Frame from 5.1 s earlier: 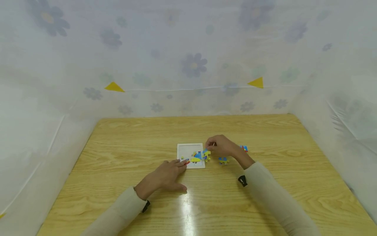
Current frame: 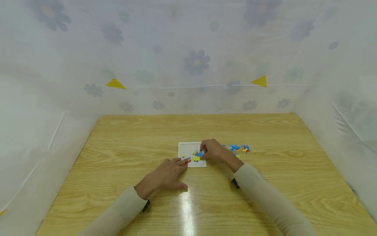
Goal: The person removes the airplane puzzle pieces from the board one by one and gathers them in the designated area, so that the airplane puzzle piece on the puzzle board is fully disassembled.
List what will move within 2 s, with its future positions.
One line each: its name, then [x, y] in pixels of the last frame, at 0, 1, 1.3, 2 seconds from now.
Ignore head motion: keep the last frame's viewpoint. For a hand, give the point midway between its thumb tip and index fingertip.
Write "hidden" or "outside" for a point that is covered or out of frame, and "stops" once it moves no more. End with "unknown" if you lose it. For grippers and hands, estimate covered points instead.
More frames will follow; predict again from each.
blue puzzle piece with yellow tab: [199, 154] [199, 154] [199, 154] [210, 153]
right hand: [202, 155] [203, 151] [204, 152] [214, 149]

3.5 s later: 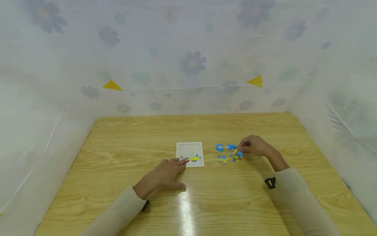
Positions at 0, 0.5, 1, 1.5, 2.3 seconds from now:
blue puzzle piece with yellow tab: [238, 155] [245, 157] stops
right hand: [242, 150] [248, 152] [251, 154] [250, 155] [223, 147]

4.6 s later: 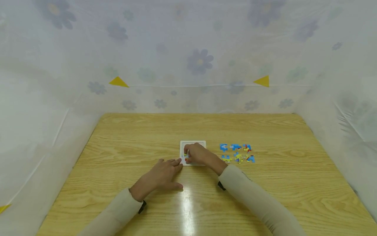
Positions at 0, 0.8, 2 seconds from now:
white corner puzzle piece with red patch: [187, 157] [188, 158] [200, 159]
right hand: [188, 159] [187, 153] [200, 153]

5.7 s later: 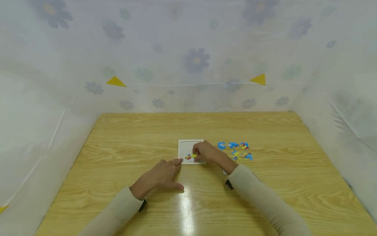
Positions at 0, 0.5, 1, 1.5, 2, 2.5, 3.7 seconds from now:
white, yellow and red puzzle piece: [191, 157] [191, 157] [191, 157] [191, 157] [191, 157] [191, 157] [216, 158]
right hand: [195, 158] [196, 158] [196, 158] [196, 158] [196, 156] [197, 155] [221, 154]

